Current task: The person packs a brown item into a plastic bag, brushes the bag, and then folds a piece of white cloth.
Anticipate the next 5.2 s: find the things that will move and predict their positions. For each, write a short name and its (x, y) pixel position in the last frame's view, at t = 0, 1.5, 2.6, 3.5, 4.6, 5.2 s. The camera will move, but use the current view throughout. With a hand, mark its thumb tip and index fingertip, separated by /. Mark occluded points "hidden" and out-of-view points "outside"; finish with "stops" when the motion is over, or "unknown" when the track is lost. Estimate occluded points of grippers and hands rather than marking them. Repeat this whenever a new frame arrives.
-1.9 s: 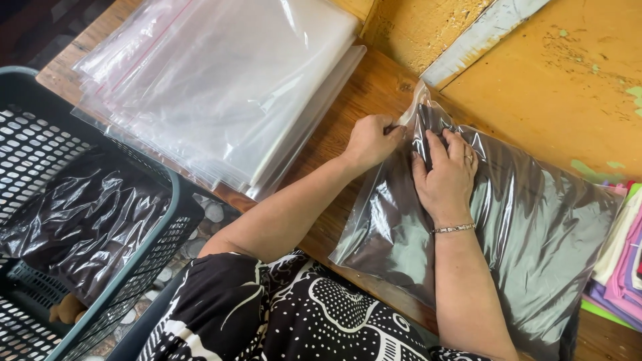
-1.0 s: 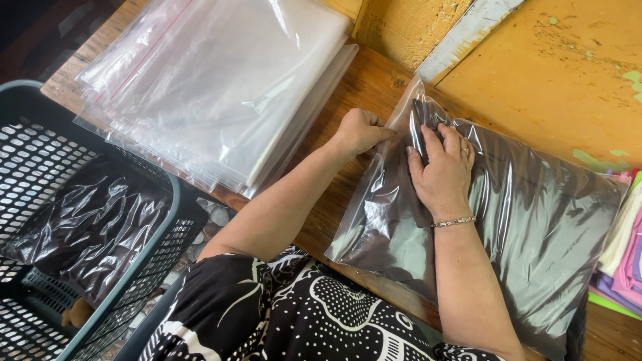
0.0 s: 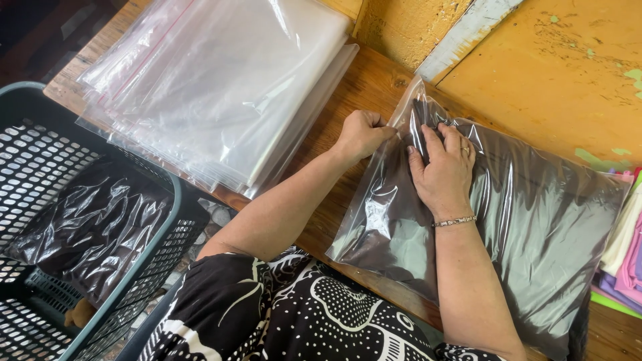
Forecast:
left hand: (391, 133)/(390, 137) (399, 116)/(394, 119) (400, 115)/(391, 120) (378, 153)/(373, 156) (372, 179)/(367, 185) (367, 178)/(362, 179)

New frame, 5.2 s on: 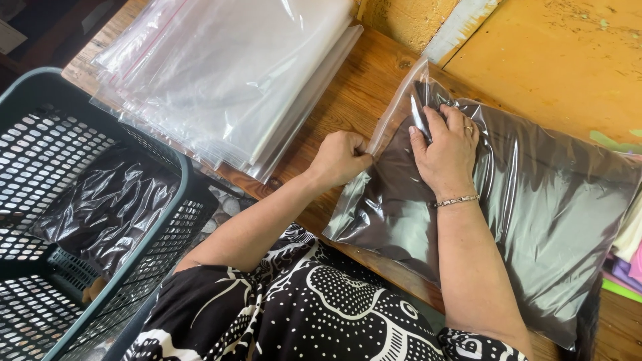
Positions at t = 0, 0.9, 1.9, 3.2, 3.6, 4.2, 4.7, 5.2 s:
left hand: (369, 159)/(364, 161) (375, 147)/(371, 150) (387, 129)/(382, 131) (391, 113)/(384, 118) (379, 146)/(371, 155) (367, 173)/(360, 176) (365, 186)/(357, 190) (343, 213)/(342, 216)

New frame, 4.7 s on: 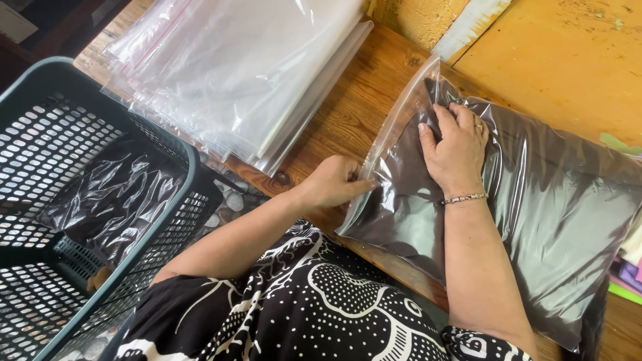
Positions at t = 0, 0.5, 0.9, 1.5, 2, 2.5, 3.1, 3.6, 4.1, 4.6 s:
brown item in clear zip bag: (496, 209) (494, 208) (477, 201) (464, 186) (441, 190) (422, 176) (409, 180) (408, 177) (412, 170) (406, 177)
dark feather duster: (592, 319) (592, 319) (592, 319) (592, 319) (592, 319) (592, 319) (618, 254) (515, 152) (341, 143) (537, 161)
left hand: (371, 183)/(362, 186) (348, 208)/(347, 212) (335, 191)/(340, 197) (395, 247)/(418, 200) (353, 150)/(377, 103) (369, 167)/(400, 144) (390, 246)/(399, 180) (390, 229)/(386, 164) (372, 234)/(364, 158) (386, 235)/(382, 163)
right hand: (421, 128)/(436, 108) (423, 127)/(436, 108) (479, 123)/(502, 95) (480, 174)/(518, 158) (509, 181)/(541, 165) (505, 225)/(514, 218) (589, 281)/(590, 284) (509, 199)/(516, 188) (377, 230)/(374, 206) (523, 196)/(531, 189)

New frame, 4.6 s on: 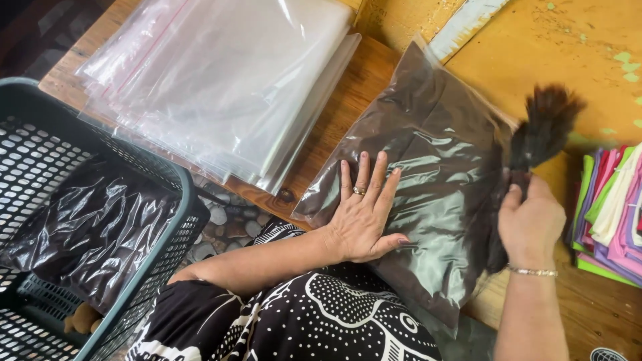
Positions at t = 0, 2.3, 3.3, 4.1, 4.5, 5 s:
brown item in clear zip bag: (421, 183) outside (79, 237) (76, 235) (90, 228) (82, 230)
right hand: (516, 188)/(521, 180) (82, 189)/(40, 182) (148, 226)/(152, 205) (152, 285)/(152, 239) (173, 273)/(164, 237) (180, 271)/(169, 237)

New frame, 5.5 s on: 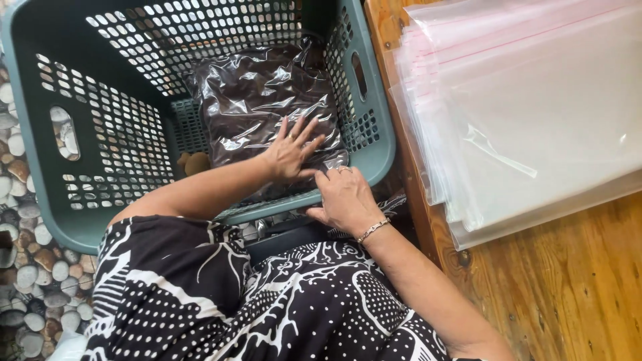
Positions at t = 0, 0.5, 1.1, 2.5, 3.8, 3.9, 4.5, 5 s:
brown item in clear zip bag: (269, 115) (267, 112) (279, 130) (331, 159) stops
left hand: (321, 172)/(323, 134) (307, 186)/(317, 156) (320, 148)/(308, 127) outside/(617, 356) outside outside outside outside/(623, 343)
right hand: (304, 213)/(318, 175) (305, 215)/(320, 173) (456, 317)/(468, 284) outside outside outside outside outside

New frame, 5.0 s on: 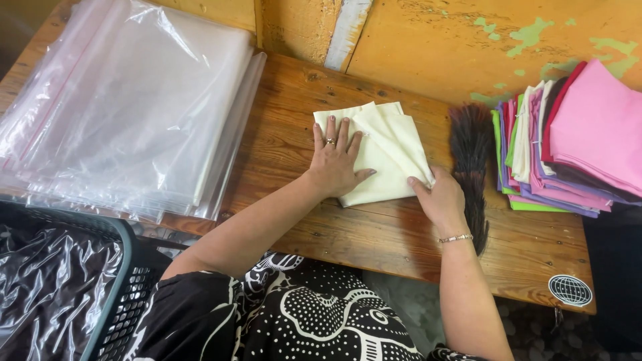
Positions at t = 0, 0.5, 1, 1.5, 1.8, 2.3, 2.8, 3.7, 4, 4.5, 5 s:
dark feather duster: (471, 172) (471, 172) (471, 172) (471, 172) (464, 173) (393, 137) (476, 173) (343, 154) (455, 170) (394, 159) (372, 149)
white cloth: (373, 153) (355, 150) (355, 158) (366, 160) (354, 159) (361, 165) (367, 160) (368, 161) (358, 154) (369, 155) (396, 154)
left hand: (375, 169)/(358, 137) (373, 137)/(362, 137) (339, 136)/(345, 120) (299, 132)/(285, 112) (344, 169)/(334, 138) (318, 139)/(292, 102) (304, 135)/(296, 118) (318, 107)/(313, 119) (319, 112)/(308, 127) (342, 135)/(344, 146) (355, 188)/(354, 162)
right hand: (409, 178)/(429, 170) (343, 184)/(351, 180) (380, 175)/(387, 165) (491, 195)/(503, 194) (460, 213)/(477, 212) (397, 198)/(406, 178) (466, 212)/(475, 204) (368, 211)/(371, 186) (454, 212)/(459, 212) (414, 213)/(420, 198) (403, 200)/(404, 183)

